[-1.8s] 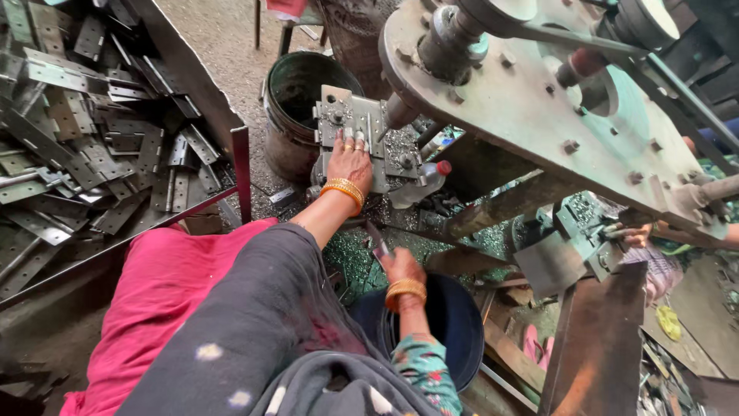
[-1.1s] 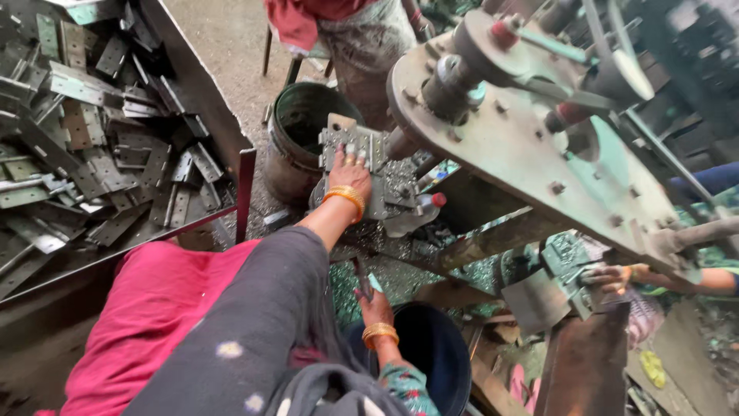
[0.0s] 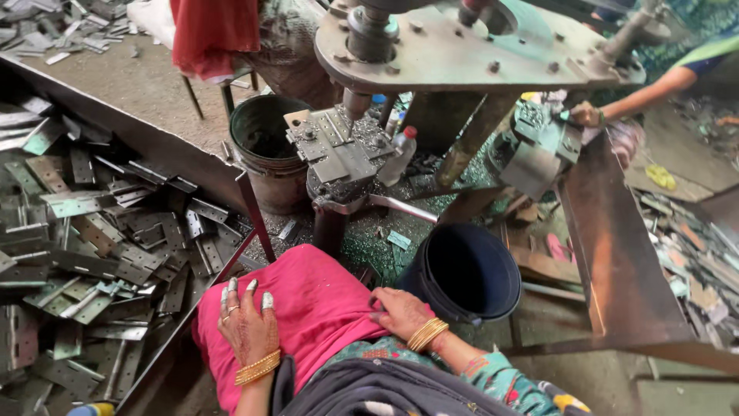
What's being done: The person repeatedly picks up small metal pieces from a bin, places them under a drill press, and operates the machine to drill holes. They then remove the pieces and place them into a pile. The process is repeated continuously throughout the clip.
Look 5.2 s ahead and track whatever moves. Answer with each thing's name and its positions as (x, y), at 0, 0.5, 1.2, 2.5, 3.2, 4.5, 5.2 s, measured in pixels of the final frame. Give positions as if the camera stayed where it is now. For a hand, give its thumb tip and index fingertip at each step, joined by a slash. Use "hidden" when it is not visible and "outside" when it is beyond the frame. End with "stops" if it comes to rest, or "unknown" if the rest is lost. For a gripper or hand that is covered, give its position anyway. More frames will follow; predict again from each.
metal drill press lever handle: (410, 209) (410, 209) (431, 201) (387, 188) (398, 195) (399, 219) (395, 219)
steel butt hinge: hidden hidden hidden hidden (278, 197) (347, 144) (343, 141)
left hand: (270, 296)/(253, 283) (269, 283)/(250, 271) (261, 296)/(237, 293) (186, 215)/(177, 215) (289, 203)/(282, 196) (355, 160)/(348, 149) (353, 158)/(350, 156)
right hand: (373, 318)/(375, 305) (388, 333)/(390, 328) (439, 217)/(446, 204) (412, 204)/(418, 195) (409, 213)/(417, 203) (418, 231)/(420, 226) (411, 228)/(414, 235)

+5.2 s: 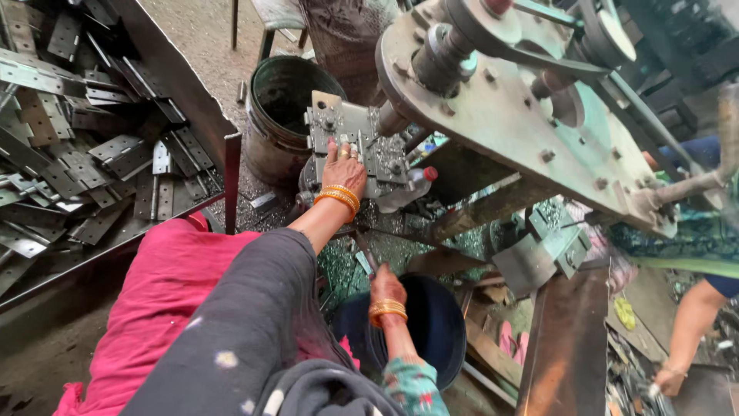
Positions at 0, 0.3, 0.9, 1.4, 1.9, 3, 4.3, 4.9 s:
metal drill press lever handle: (368, 254) (368, 253) (366, 246) (380, 237) (384, 238) (375, 257) (379, 234) (384, 235)
steel butt hinge: (356, 147) (360, 135) (353, 125) (362, 175) (364, 165) (363, 149) (360, 134) (360, 134)
left hand: (356, 170)/(355, 166) (355, 160)/(352, 151) (350, 155)/(351, 141) (387, 175)/(383, 170) (366, 192)/(360, 187) (362, 171)/(354, 173) (161, 178)/(154, 173) (174, 200)/(171, 199)
right hand: (383, 267)/(383, 276) (371, 270)/(380, 266) (384, 272)/(390, 265) (395, 243)/(396, 253) (399, 249)/(401, 247) (385, 276)/(392, 275) (385, 241)/(396, 233) (388, 244)/(399, 239)

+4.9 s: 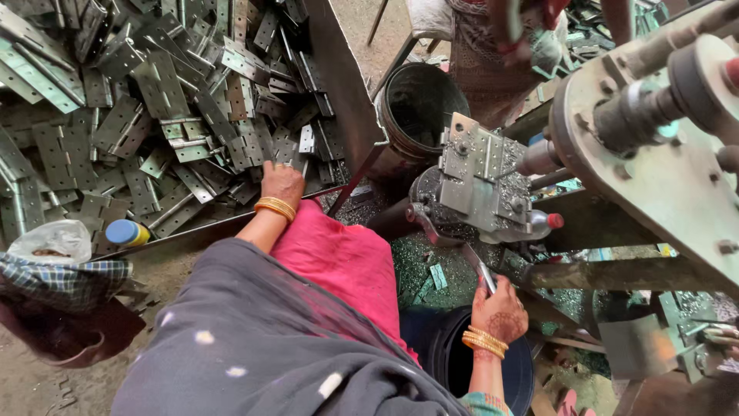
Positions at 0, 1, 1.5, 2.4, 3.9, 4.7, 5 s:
metal drill press lever handle: (480, 269) (469, 277) (469, 285) (450, 287) (444, 286) (455, 281) (456, 281)
steel butt hinge: hidden (283, 177) (455, 204) (458, 190) (465, 168) (460, 212) (467, 199)
left hand: (294, 176)/(290, 174) (294, 183)/(292, 171) (467, 249)/(471, 233) (468, 223)/(460, 212) (469, 200)/(466, 189) (471, 235)/(486, 228) (476, 220)/(473, 212)
right hand: (483, 280)/(495, 278) (469, 293)/(485, 291) (474, 300)/(484, 299) (455, 306)/(465, 301) (447, 307)/(454, 306) (470, 301)/(472, 297) (471, 297)/(473, 299)

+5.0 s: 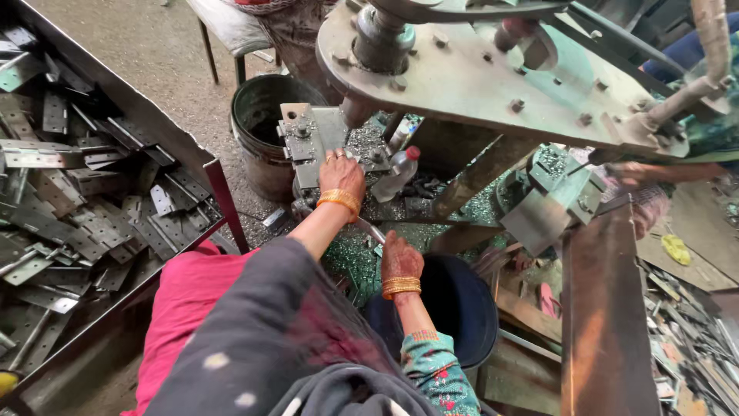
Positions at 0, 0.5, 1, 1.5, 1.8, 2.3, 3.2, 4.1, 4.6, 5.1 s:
steel butt hinge: (350, 159) (350, 164) (343, 138) (339, 133) (332, 124) (323, 118) (332, 120) stops
steel butt hinge: hidden hidden hidden hidden hidden hidden hidden (175, 192) (254, 213) (341, 178)
left hand: (350, 172)/(345, 166) (353, 180)/(343, 172) (356, 167)/(342, 152) (348, 151)/(338, 136) (340, 147)/(333, 139) (342, 156)/(334, 145) (189, 192)/(161, 193) (172, 213)/(166, 206) (238, 218)/(236, 198) (347, 199)/(342, 193)
right hand: (390, 237)/(395, 238) (396, 240)/(398, 231) (384, 253)/(389, 244) (379, 249)/(387, 245) (386, 249)/(393, 242) (380, 252)/(387, 249) (391, 258)/(398, 254) (382, 264)/(392, 253) (389, 246)/(390, 238) (387, 245)/(389, 243)

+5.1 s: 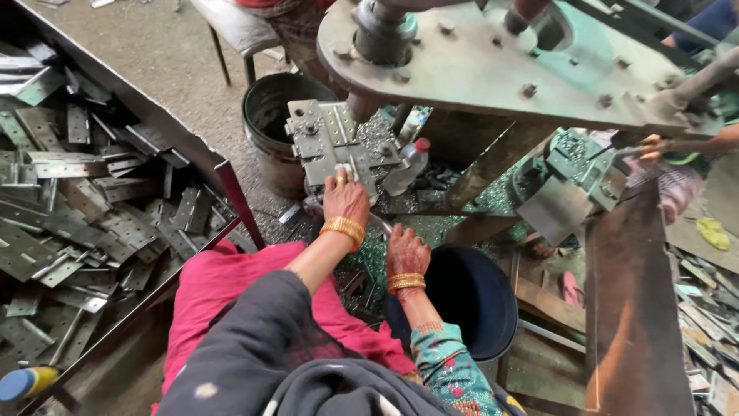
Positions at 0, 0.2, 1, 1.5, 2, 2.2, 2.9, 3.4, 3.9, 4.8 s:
metal drill press lever handle: (380, 225) (378, 227) (379, 233) (380, 243) (381, 234) (378, 242) (380, 234) (386, 230) (385, 230) (390, 236)
steel butt hinge: (349, 172) (345, 158) (343, 141) (345, 146) (340, 133) (341, 133) (337, 122) (344, 156) (357, 155) (351, 149)
left hand: (355, 193)/(350, 187) (355, 177)/(346, 170) (350, 171)/(343, 160) (351, 171)/(344, 158) (346, 160)/(340, 152) (345, 160)/(341, 149) (341, 151)/(338, 139) (345, 177)/(343, 160) (365, 169)/(361, 166) (357, 165)/(349, 155)
right hand: (397, 238)/(400, 236) (400, 239)/(401, 235) (397, 251)/(400, 240) (396, 257)/(401, 248) (400, 255)/(402, 249) (395, 262)/(397, 253) (398, 251)/(400, 245) (395, 246)/(399, 235) (398, 242)/(403, 234) (406, 251)/(411, 247)

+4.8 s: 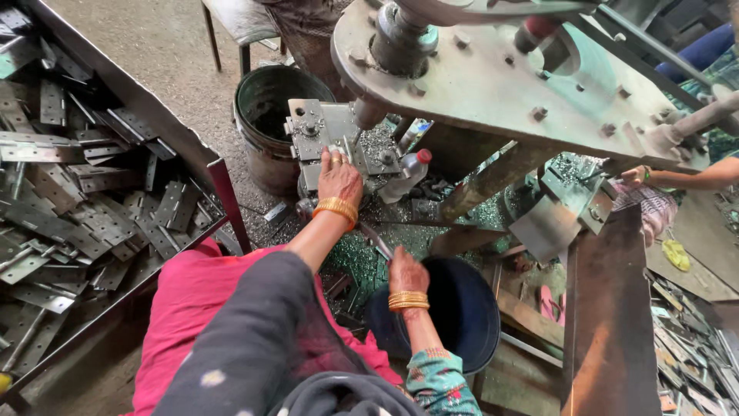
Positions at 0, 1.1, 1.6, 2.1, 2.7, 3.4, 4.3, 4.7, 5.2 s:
metal drill press lever handle: (379, 244) (371, 245) (386, 244) (390, 247) (377, 244) (369, 242) (370, 246) (369, 243) (380, 228)
steel butt hinge: (346, 154) (330, 119) (335, 120) (335, 120) (335, 120) (335, 120) hidden hidden hidden
steel butt hinge: hidden hidden hidden hidden (327, 181) (343, 149) (339, 134) (336, 121) (356, 173)
left hand: (351, 170)/(343, 159) (341, 142)/(332, 129) (245, 200)/(237, 193) (183, 201)/(181, 196) (317, 192)/(317, 194) (347, 172)/(342, 173) (341, 160)/(336, 147) (340, 142)/(335, 135) (350, 200)/(353, 188)

